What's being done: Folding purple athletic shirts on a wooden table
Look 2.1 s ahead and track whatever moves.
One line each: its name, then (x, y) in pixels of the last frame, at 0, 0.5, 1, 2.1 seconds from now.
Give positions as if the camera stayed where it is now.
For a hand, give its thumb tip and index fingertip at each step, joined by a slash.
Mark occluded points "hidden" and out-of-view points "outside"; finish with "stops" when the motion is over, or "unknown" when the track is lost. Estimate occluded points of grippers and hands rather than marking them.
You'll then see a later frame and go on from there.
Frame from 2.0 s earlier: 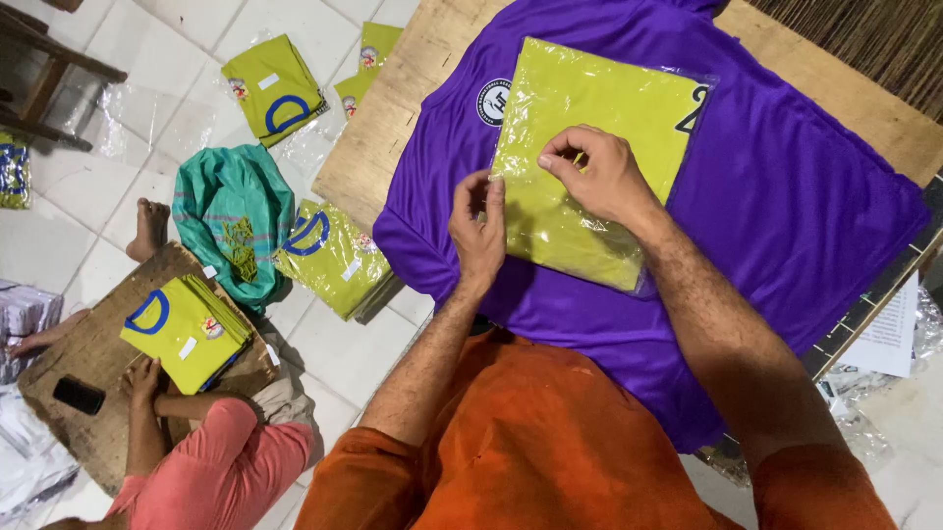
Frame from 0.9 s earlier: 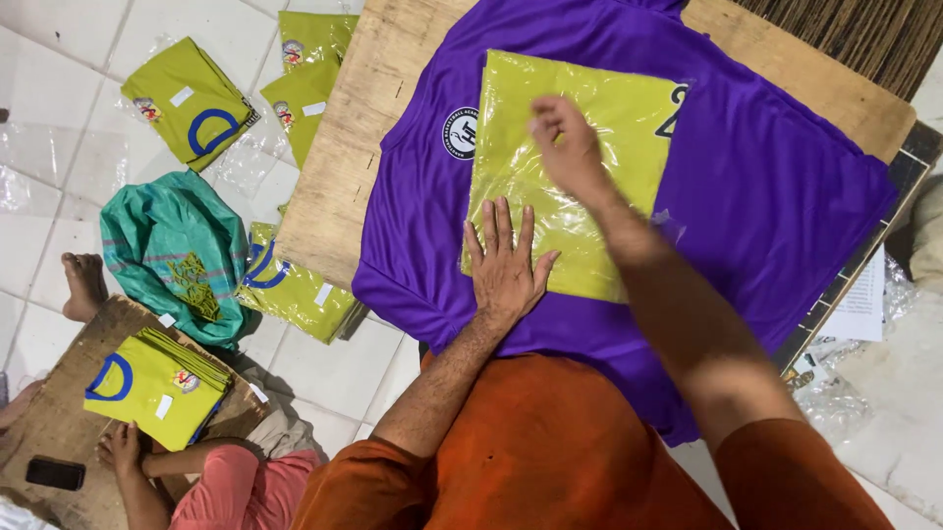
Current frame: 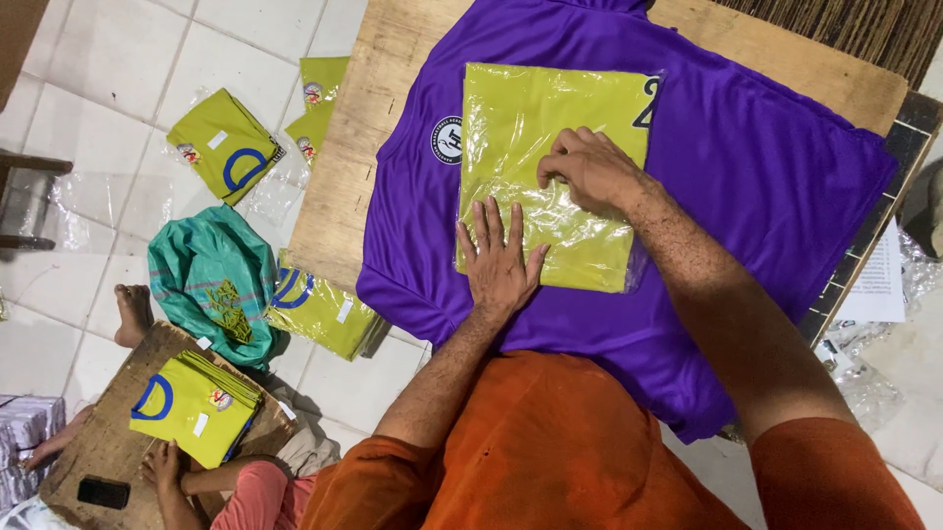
left hand: (547, 244)/(516, 202) (546, 242)/(516, 201) (547, 241)/(515, 200) (638, 266)/(637, 216)
right hand: (559, 179)/(547, 188) (553, 182)/(559, 182) (652, 130)/(656, 119) (624, 179)/(630, 176)

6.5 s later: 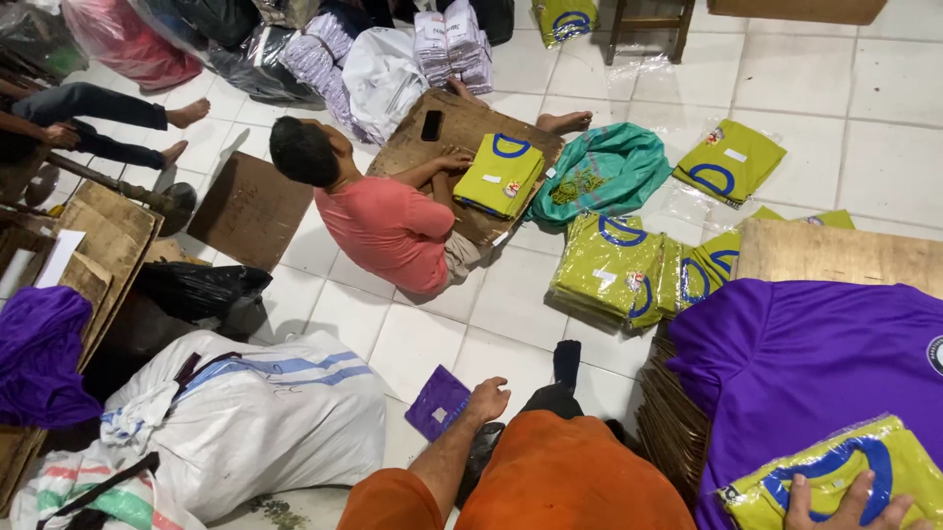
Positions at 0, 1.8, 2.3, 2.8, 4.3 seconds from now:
yellow shirt in clear plastic bag: (832, 483) outside (868, 426) (840, 204) (704, 94)
left hand: (509, 389)/(508, 381) (519, 396)/(517, 387) (526, 371)/(524, 364) (459, 314)/(458, 310) (442, 301)/(441, 303)
right hand: (803, 476)/(870, 471) outside unknown

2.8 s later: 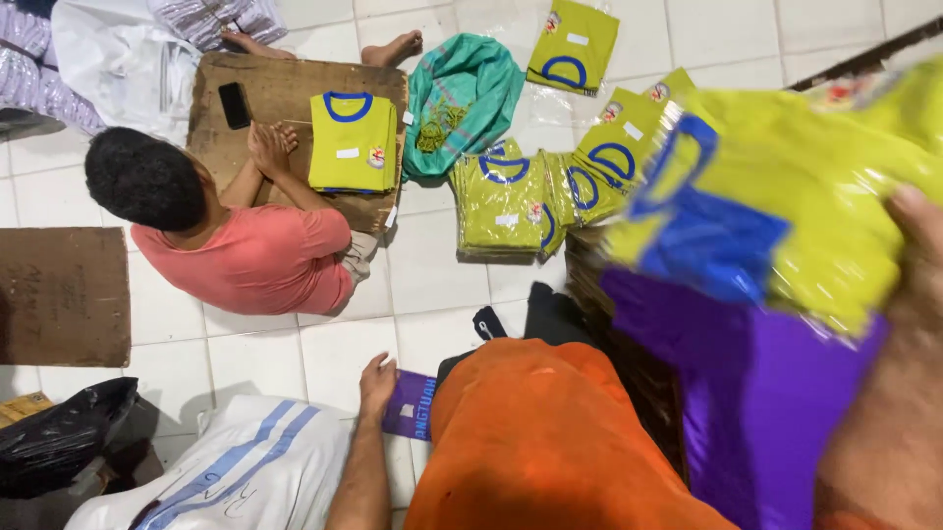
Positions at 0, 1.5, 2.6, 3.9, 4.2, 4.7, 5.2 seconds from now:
yellow shirt in clear plastic bag: (781, 206) (566, 37) (559, 117) stops
wooden stool with folded purple shirts: hidden (848, 96) (848, 96) (848, 96) outside outside outside
left hand: (395, 359)/(391, 351) (372, 359)/(370, 356) (403, 277)/(404, 270) outside outside outside (886, 47)/(887, 47)
right hand: (861, 164)/(877, 110) (620, 44)/(629, 55) (675, 281)/(676, 268) (849, 359)/(879, 360) (840, 362)/(849, 376) (843, 365)/(865, 373) (867, 353)/(899, 355)

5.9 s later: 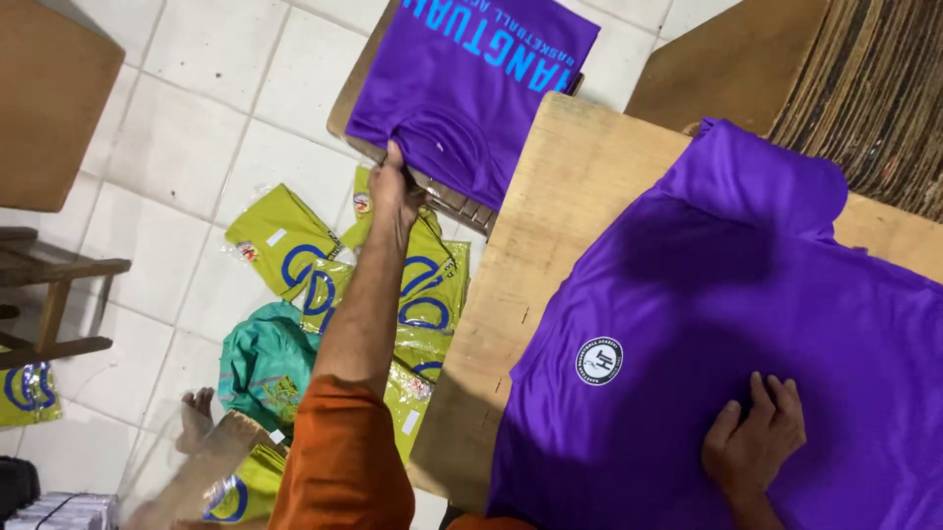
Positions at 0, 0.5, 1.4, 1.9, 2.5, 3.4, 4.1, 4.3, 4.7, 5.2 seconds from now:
wooden stool with folded purple shirts: (469, 91) (396, 136) (415, 179) stops
purple athletic shirt with round logo: (744, 361) (744, 361) (744, 361) (712, 362) (723, 395) (737, 384) (733, 316) (762, 360) (762, 357) (752, 356)
left hand: (391, 137)/(406, 154) (324, 199)/(326, 216) outside/(510, 509) (506, 503)/(493, 507) outside/(454, 528) outside (645, 428)/(637, 403) (568, 403)/(553, 381) (556, 402)/(546, 407) (533, 456)/(534, 458)
right hand: (735, 402)/(759, 375) (736, 399)/(761, 373) (787, 511)/(816, 481) outside outside outside outside outside outside outside

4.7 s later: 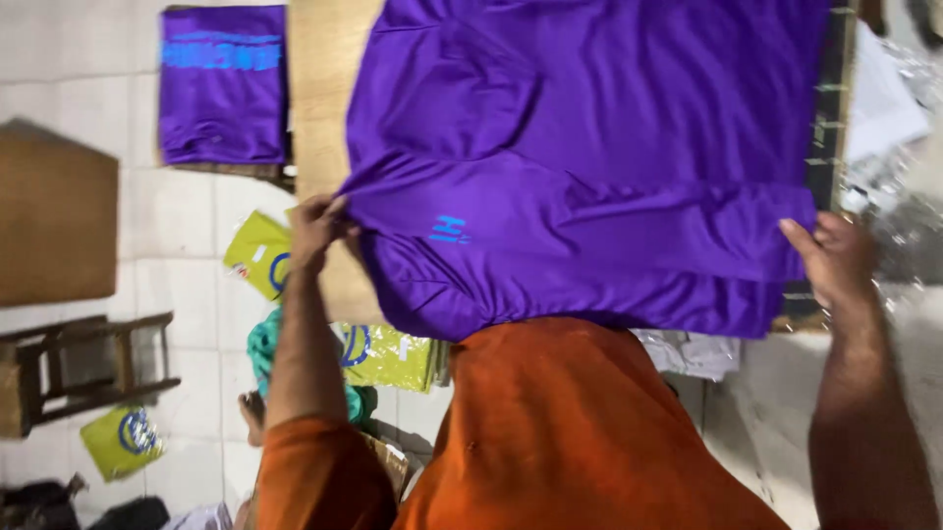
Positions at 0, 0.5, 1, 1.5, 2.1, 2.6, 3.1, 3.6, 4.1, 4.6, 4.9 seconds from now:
purple athletic shirt with round logo: (589, 140) (571, 137) (567, 167) (567, 172) (559, 181) (571, 179) (560, 175) (558, 176) (567, 182) (560, 185) (560, 185)
left hand: (345, 198)/(345, 208) (330, 235)/(333, 237) (348, 264)/(353, 269) (348, 278)/(349, 284) (369, 290)/(363, 286) (344, 281)/(348, 286) (378, 262)/(366, 259) (520, 238)/(513, 237) (450, 254)/(440, 232) (413, 252)/(376, 231) (373, 123)/(352, 111)
right hand: (783, 223)/(789, 225) (796, 216)/(790, 217) (778, 234)/(767, 236) (780, 238)/(781, 259) unknown

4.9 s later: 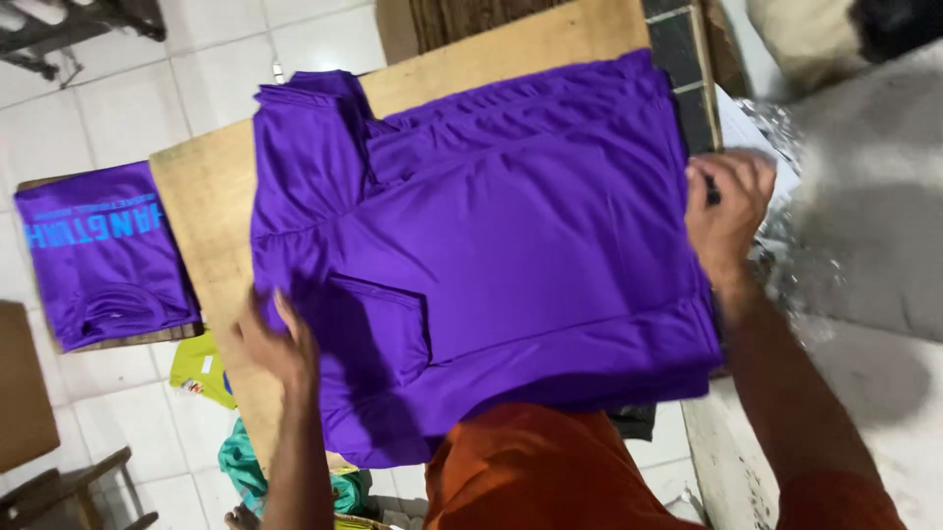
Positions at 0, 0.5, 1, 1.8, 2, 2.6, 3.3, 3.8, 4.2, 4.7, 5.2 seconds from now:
purple athletic shirt with round logo: (486, 280) (513, 271) (498, 285) (558, 278) (526, 296) (488, 321) (492, 317) (503, 315) stops
left hand: (276, 295)/(251, 288) (274, 109)/(248, 83) (184, 137)/(181, 139) (283, 401)/(298, 403) (265, 319)/(271, 329) (250, 326)/(218, 319) (278, 316)/(245, 318) (403, 344)/(365, 309) (397, 348)/(357, 317) (335, 458)/(339, 452) (350, 428)/(353, 446)
right hand: (688, 166)/(689, 165) (635, 125)/(637, 114) (663, 142)/(667, 133) (698, 226)/(709, 218) (682, 223)/(696, 220) (681, 233)/(676, 223) (677, 243)/(680, 226) (665, 257)/(691, 227) (633, 297)/(654, 258) (418, 407)/(391, 396) (426, 405)/(408, 399)

